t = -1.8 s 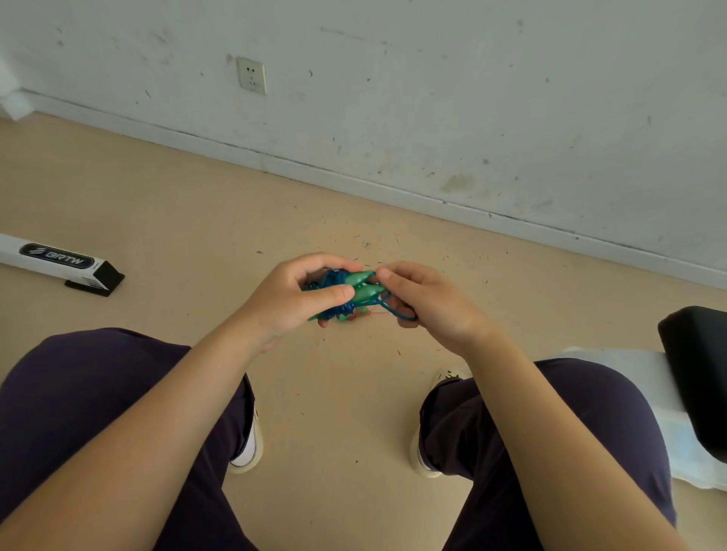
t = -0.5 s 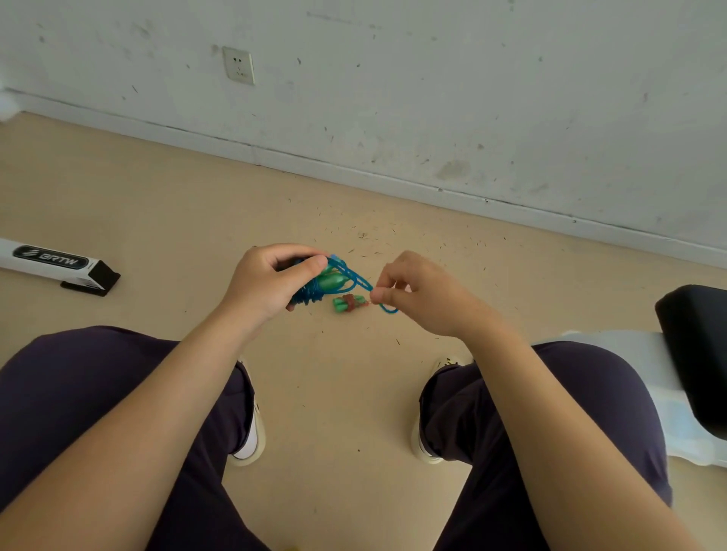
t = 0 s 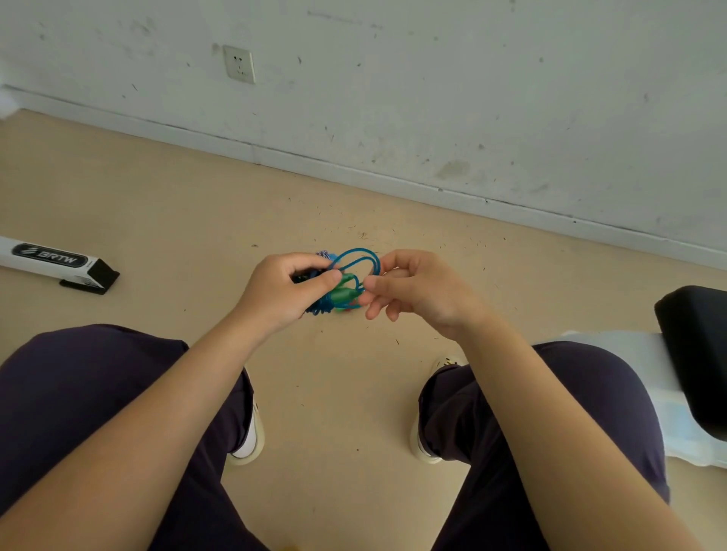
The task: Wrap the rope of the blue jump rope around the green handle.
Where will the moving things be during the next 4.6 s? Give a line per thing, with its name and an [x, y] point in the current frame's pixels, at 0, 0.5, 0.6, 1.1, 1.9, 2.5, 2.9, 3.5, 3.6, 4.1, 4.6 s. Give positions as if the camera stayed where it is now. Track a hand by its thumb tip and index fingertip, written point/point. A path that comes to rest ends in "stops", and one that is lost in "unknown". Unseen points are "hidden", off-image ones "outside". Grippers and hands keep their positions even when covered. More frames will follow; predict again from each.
blue jump rope with green handles: [326, 291] [327, 291] [328, 293] [319, 285] [319, 282] [324, 306] [337, 319] [325, 330] [322, 331] [307, 326] [297, 336]
left hand: [338, 271]/[340, 268] [342, 272]/[347, 272] [346, 274]/[352, 274] [338, 257]/[340, 258] [337, 255]/[338, 255] [347, 288]/[345, 285] [359, 306]/[357, 298] [358, 296]/[362, 314] [360, 296]/[357, 320] [345, 288]/[336, 316] [350, 293]/[335, 324]
right hand: [365, 283]/[369, 279] [356, 281]/[372, 280] [356, 283]/[371, 274] [362, 276]/[368, 282] [356, 259]/[355, 273] [381, 255]/[386, 258] [373, 253]/[372, 257] [384, 260]/[389, 240] [386, 258]/[389, 235] [366, 274]/[376, 279] [376, 241]/[426, 256]

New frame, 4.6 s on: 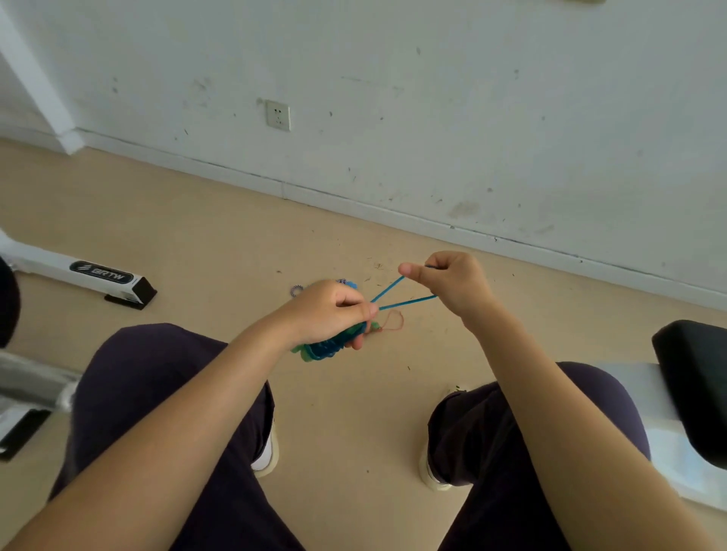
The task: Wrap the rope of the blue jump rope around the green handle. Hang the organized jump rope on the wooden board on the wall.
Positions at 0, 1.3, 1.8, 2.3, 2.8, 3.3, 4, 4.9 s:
blue jump rope with green handles: [329, 340] [335, 304] [338, 300] [345, 261] [355, 206] [366, 188] outside outside
pink jump rope with green handles: [370, 328] [361, 313] [358, 306] [377, 263] [419, 208] [397, 205] [455, 54] outside
green jump rope with green handles: [351, 300] [351, 300] [349, 291] [361, 254] [392, 202] [384, 194] outside outside
left hand: [375, 305]/[362, 331] [345, 293]/[343, 299] [347, 288]/[346, 294] [365, 247]/[358, 251] [401, 188]/[391, 152] [386, 179]/[384, 173] outside outside
right hand: [397, 265]/[439, 278] [356, 297]/[354, 298] [355, 289]/[352, 288] [373, 251]/[368, 243] [416, 202]/[401, 175] [394, 187]/[391, 184] outside outside

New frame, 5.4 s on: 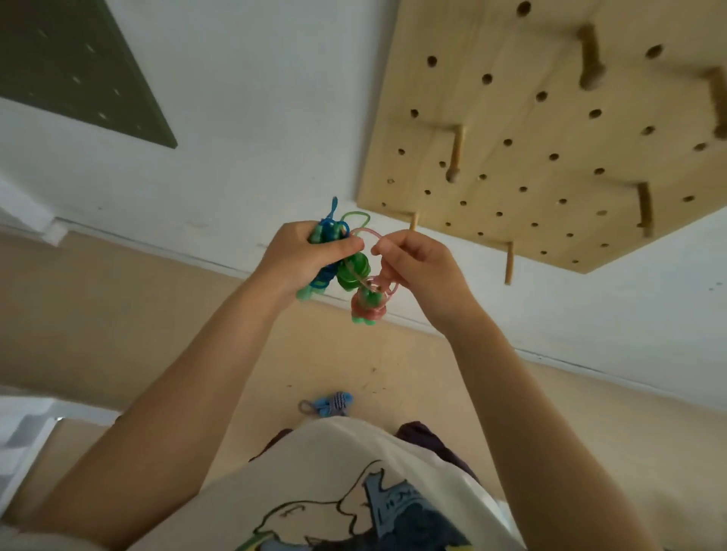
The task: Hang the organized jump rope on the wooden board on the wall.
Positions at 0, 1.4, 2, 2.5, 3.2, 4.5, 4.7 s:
blue jump rope with green handles: [325, 259] [383, 195] [399, 189] [390, 191] [400, 224] [410, 210] [410, 217]
pink jump rope with green handles: [369, 302] [475, 204] [444, 192] [456, 175] hidden hidden hidden
green jump rope with green handles: [353, 270] [423, 208] [436, 207] [430, 196] [442, 198] stops
left hand: [360, 242]/[345, 251] [441, 166]/[436, 161] [454, 165]/[441, 166] [433, 121]/[432, 150] [470, 166]/[457, 185] [456, 137]/[447, 141] [456, 137]/[445, 143]
right hand: [381, 244]/[376, 255] [459, 155]/[456, 169] [463, 164]/[460, 167] [466, 141]/[473, 144] [480, 141]/[467, 139] [460, 140]/[463, 150] [460, 142]/[460, 153]

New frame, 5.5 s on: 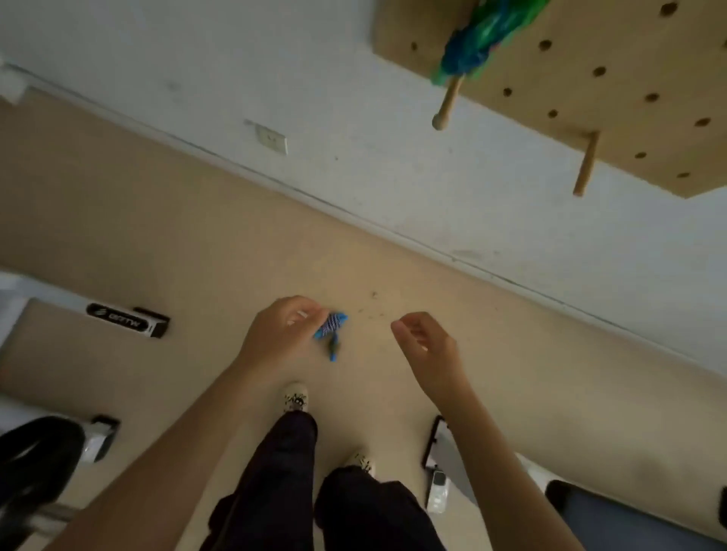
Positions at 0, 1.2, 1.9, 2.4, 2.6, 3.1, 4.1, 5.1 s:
striped jump rope with blue handles: [331, 325] [356, 301] [594, 251] outside outside outside outside outside
tan jump rope with blue handles: [334, 345] [367, 342] outside outside outside outside outside outside
left hand: [328, 314]/[326, 316] [346, 321]/[345, 307] outside outside outside unknown
right hand: [393, 328]/[397, 330] [363, 308]/[355, 319] [719, 185]/outside outside outside outside unknown

